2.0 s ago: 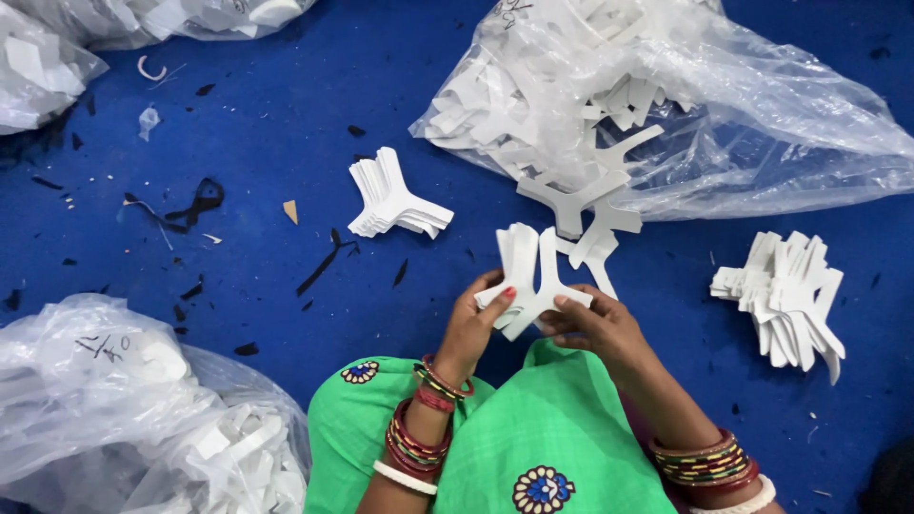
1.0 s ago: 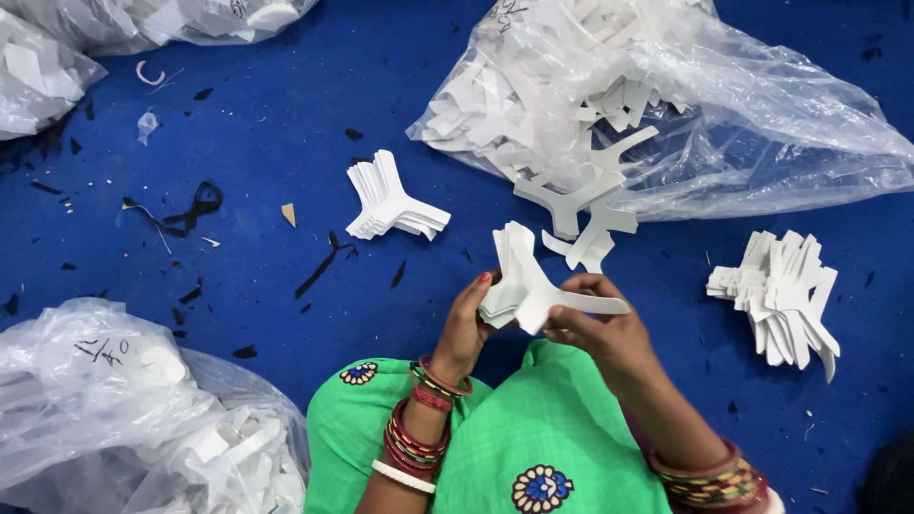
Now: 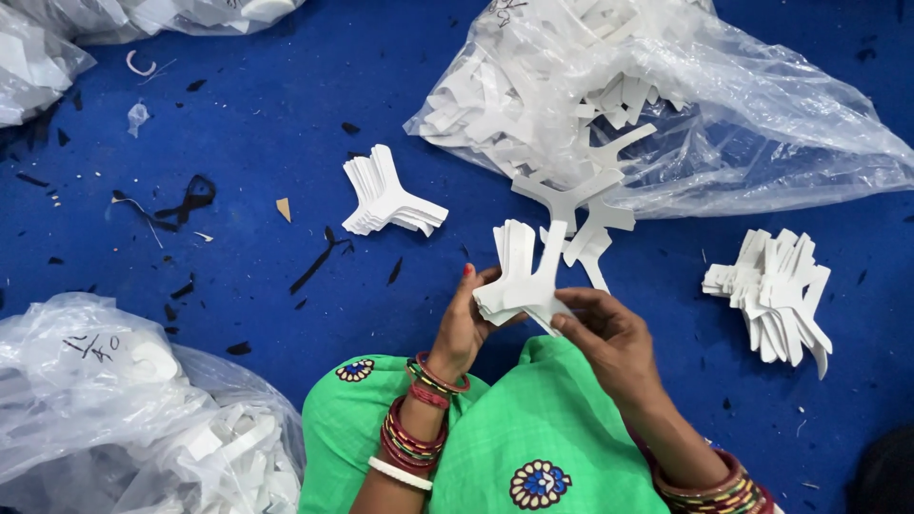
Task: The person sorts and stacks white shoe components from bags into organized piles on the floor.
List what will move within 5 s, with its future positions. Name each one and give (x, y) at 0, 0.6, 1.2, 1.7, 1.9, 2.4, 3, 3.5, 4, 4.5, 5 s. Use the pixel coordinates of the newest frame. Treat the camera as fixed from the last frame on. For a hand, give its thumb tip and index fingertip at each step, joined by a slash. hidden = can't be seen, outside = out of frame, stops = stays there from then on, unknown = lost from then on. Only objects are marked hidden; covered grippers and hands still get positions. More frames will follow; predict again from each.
stack of white Y-shaped pieces: (511, 283) (519, 283) (521, 288) (507, 283) (510, 288) (504, 283) (502, 288) (505, 291) (500, 293) (512, 290) (491, 287)
white Y-shaped shoe piece: (537, 290) (607, 262) (805, 303) (795, 299) stops
white Y-shaped shoe piece: (586, 247) (586, 247) (586, 247) (586, 247) (586, 247) (605, 264) (628, 264) (609, 295) (607, 294) (514, 288) hidden
left hand: (468, 270)/(510, 269) (496, 282)/(514, 268) (502, 279)/(519, 269) (487, 280)/(505, 269) (490, 282)/(507, 271) (483, 279)/(499, 268) (483, 283)/(496, 271) (488, 286)/(499, 272) (480, 287)/(492, 275) (489, 288)/(505, 277) (479, 282)/(485, 270)
right hand: (556, 322)/(556, 298) (632, 296)/(639, 269) (823, 335)/(842, 316) (774, 305)/(781, 281) (623, 279)/(624, 264) (627, 284)/(621, 264) (653, 273)/(647, 262) (637, 293)/(636, 298) (616, 298)/(626, 297) (517, 291)/(523, 282) (581, 203)/(581, 172)

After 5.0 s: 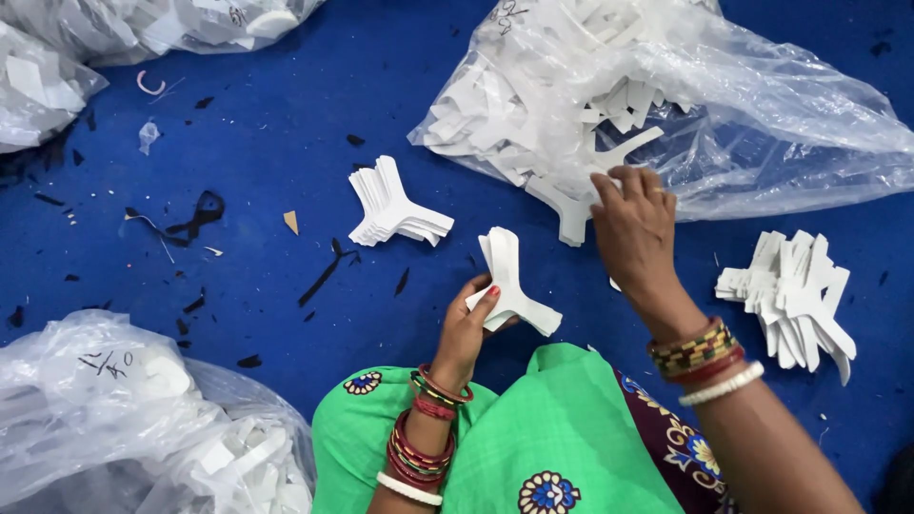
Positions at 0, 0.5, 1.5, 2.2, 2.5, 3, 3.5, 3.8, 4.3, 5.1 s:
stack of white Y-shaped pieces: (507, 293) (509, 290) (512, 293) (528, 292) stops
white Y-shaped shoe piece: (574, 210) (604, 259) (574, 278) (553, 294) (691, 257) (830, 307) stops
white Y-shaped shoe piece: hidden hidden (618, 264) (618, 264) (618, 264) (618, 264) (617, 261) (619, 259) (645, 291) (528, 296)
left hand: (495, 288)/(501, 276) (497, 288)/(503, 274) (498, 289)/(507, 276) (507, 293)/(521, 278) (514, 286)/(526, 272) (515, 289)/(526, 276) (511, 288)/(521, 276) (510, 288)/(522, 275) (515, 290)/(525, 276) (504, 288)/(524, 278)
right hand: (597, 207)/(596, 176) (649, 277)/(648, 264) (614, 308)/(602, 297) (596, 310)/(595, 299) (750, 289)/(747, 266) (863, 338)/(882, 330) (613, 271)/(644, 247) (629, 272)/(635, 265) (656, 301)/(669, 287) (549, 309)/(540, 280)

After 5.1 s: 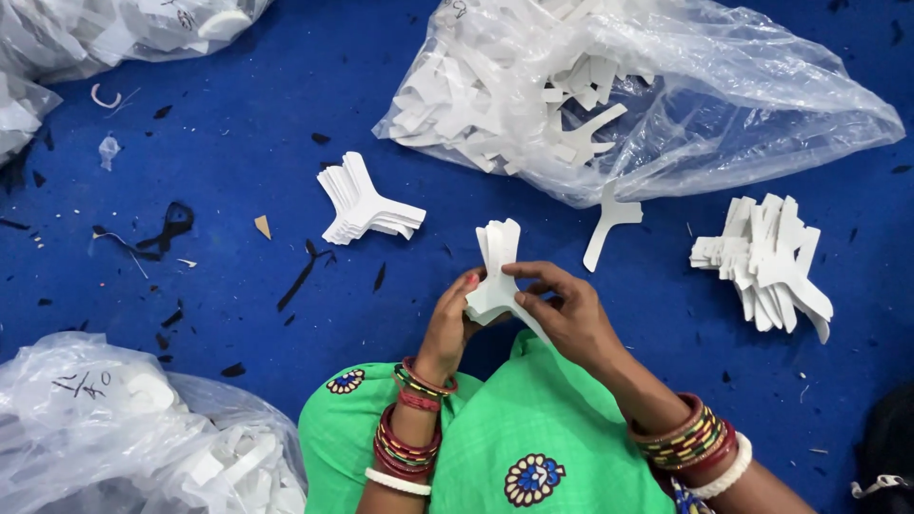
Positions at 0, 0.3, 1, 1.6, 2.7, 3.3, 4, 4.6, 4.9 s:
stack of white Y-shaped pieces: (498, 283) (501, 285) (495, 287) (497, 288) (494, 286) (494, 289) (494, 288) (474, 262) (463, 265)
white Y-shaped shoe piece: (614, 213) (614, 213) (618, 225) (606, 312) (505, 283) hidden hidden hidden hidden
bunch of loose white shoe pieces: hidden hidden hidden hidden hidden hidden (598, 67) (569, 204) (554, 204)
left hand: (473, 282)/(493, 270) (469, 275)/(500, 270) (482, 283)/(490, 270) (485, 284)/(491, 271) (480, 285)/(487, 272) (477, 287)/(484, 274) (479, 284)/(487, 270) (459, 260)/(464, 246) (447, 264)/(454, 248)
right hand: (517, 298)/(506, 270) (513, 300)/(503, 268) (629, 224)/(635, 216) (642, 300)/(653, 289) (512, 279)/(513, 271) (531, 154)/(546, 106) (617, 71)/(638, 51) (580, 248)/(607, 199) (589, 228)/(599, 205)

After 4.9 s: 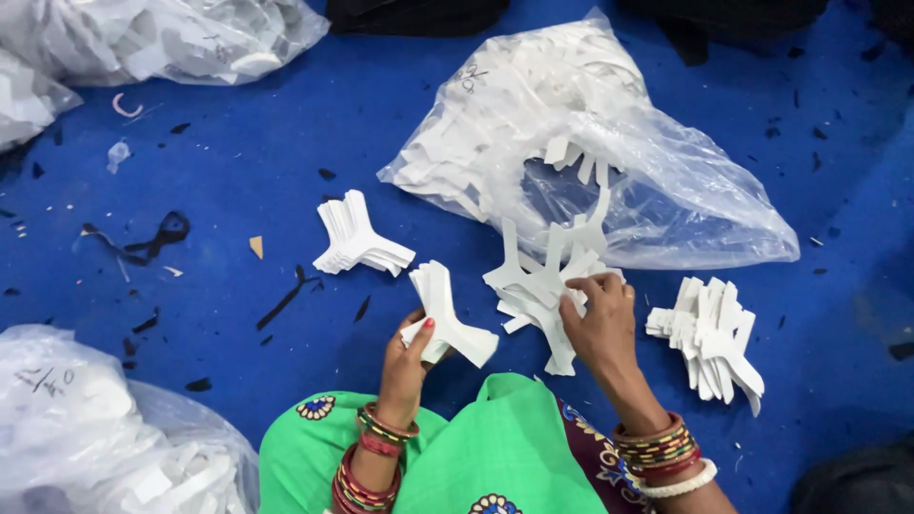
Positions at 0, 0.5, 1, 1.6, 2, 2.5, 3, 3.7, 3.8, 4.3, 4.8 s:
stack of white Y-shaped pieces: (443, 326) (449, 327) (456, 332) (458, 328) (462, 329) (462, 332) (462, 330) (469, 333) (472, 316) (481, 325) (483, 327)
bunch of loose white shoe pieces: (546, 290) (564, 309) stops
white Y-shaped shoe piece: (511, 274) (524, 277) (553, 281) (528, 294) (466, 331) hidden hidden hidden hidden hidden hidden
white Y-shaped shoe piece: hidden hidden hidden hidden hidden (573, 286) (582, 288) (512, 306) (450, 341) (476, 349) (503, 351)
left hand: (428, 323)/(436, 307) (437, 327)/(443, 312) (443, 327)/(448, 313) (440, 327)/(448, 312) (454, 326)/(459, 312) (455, 328)/(456, 312) (454, 328)/(455, 312) (460, 334)/(462, 317) (465, 338)/(470, 323) (470, 343)/(477, 323) (472, 336)/(479, 317)
right hand: (563, 303)/(574, 284) (539, 290)/(546, 282) (565, 293)/(571, 281) (543, 308)/(543, 298) (509, 324)/(506, 312) (584, 319)/(566, 278) (599, 297)/(592, 285) (517, 336)/(523, 322) (459, 369)/(462, 347) (485, 364)/(495, 349) (511, 361)/(518, 328)

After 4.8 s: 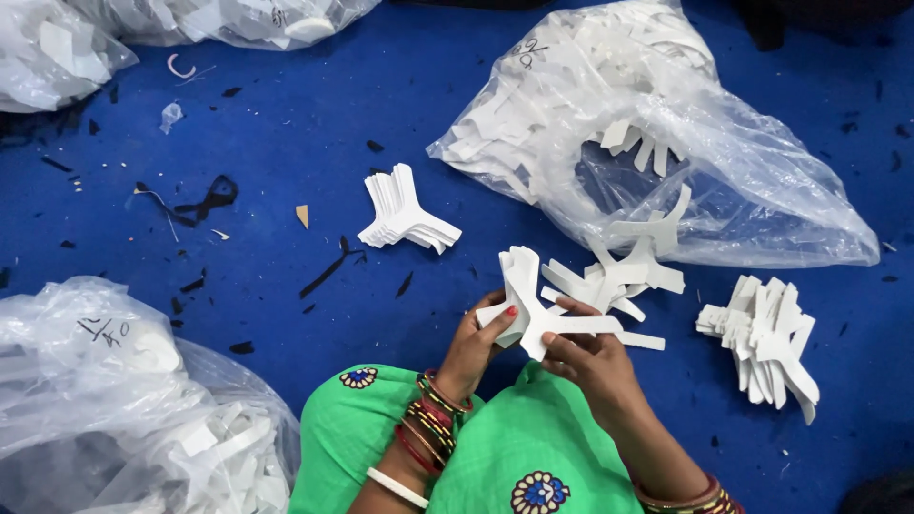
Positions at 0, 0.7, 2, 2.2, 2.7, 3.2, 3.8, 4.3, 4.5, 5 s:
stack of white Y-shaped pieces: (520, 303) (543, 300) (539, 311) (533, 309) (522, 312) (524, 316) (517, 315) stops
white Y-shaped shoe piece: (543, 326) (838, 313) (840, 351) (824, 343) stops
white Y-shaped shoe piece: hidden hidden hidden hidden (627, 279) (635, 317) (610, 325) (524, 318) hidden hidden
left hand: (510, 310)/(515, 293) (533, 298)/(540, 282) (534, 307)/(537, 293) (527, 306)/(529, 292) (515, 309)/(517, 295) (517, 313)/(518, 297) (507, 313)/(511, 298) (512, 310)/(519, 294) (507, 307)/(511, 290) (507, 307)/(508, 291)
right hand: (549, 337)/(556, 306) (853, 346)/(860, 335) (808, 372)/(858, 350) (800, 382)/(882, 355) (603, 288)/(630, 261) (667, 330)/(658, 317) (635, 340)/(629, 326) (540, 339)/(540, 326) (587, 326)/(587, 317) (607, 311)/(617, 299)

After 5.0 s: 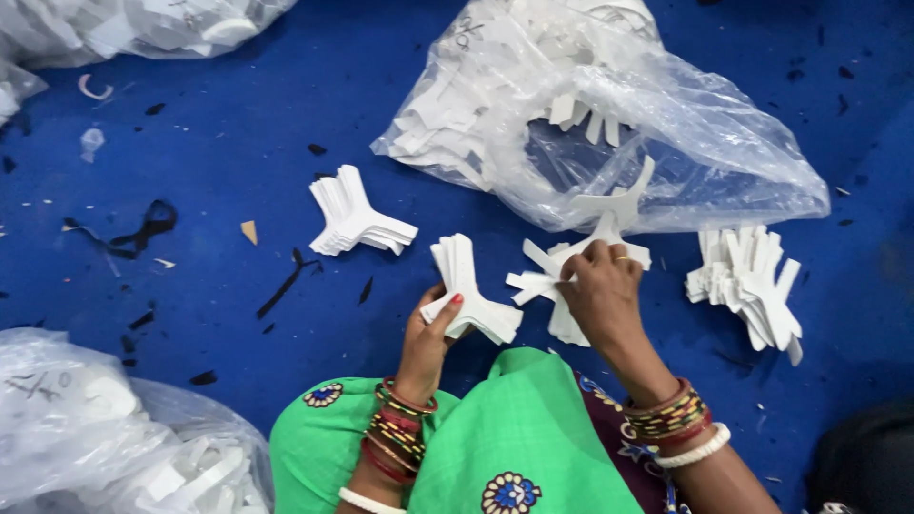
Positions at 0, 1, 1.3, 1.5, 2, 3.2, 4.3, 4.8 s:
stack of white Y-shaped pieces: (466, 300) (486, 299) (475, 300) (472, 304) (466, 304) (479, 306) (466, 306) (465, 304)
white Y-shaped shoe piece: (568, 268) (803, 288) (772, 293) stops
white Y-shaped shoe piece: hidden (571, 274) (571, 274) (571, 274) (560, 273) (498, 307) hidden hidden
white Y-shaped shoe piece: (584, 316) (584, 316) (584, 316) (584, 316) (584, 316) hidden (614, 308) (610, 293)
left hand: (458, 298)/(460, 280) (480, 297)/(485, 282) (469, 298)/(470, 282) (465, 302)/(465, 283) (460, 303)/(460, 284) (459, 302)/(473, 292) (464, 304)/(466, 290) (462, 303)/(464, 289)
right hand: (560, 288)/(568, 274) (835, 308)/(815, 294) (741, 324)/(725, 317) (616, 302)/(614, 293) (570, 288)/(568, 264) (516, 312)/(511, 293) (621, 322)/(618, 299) (620, 320)/(628, 308)

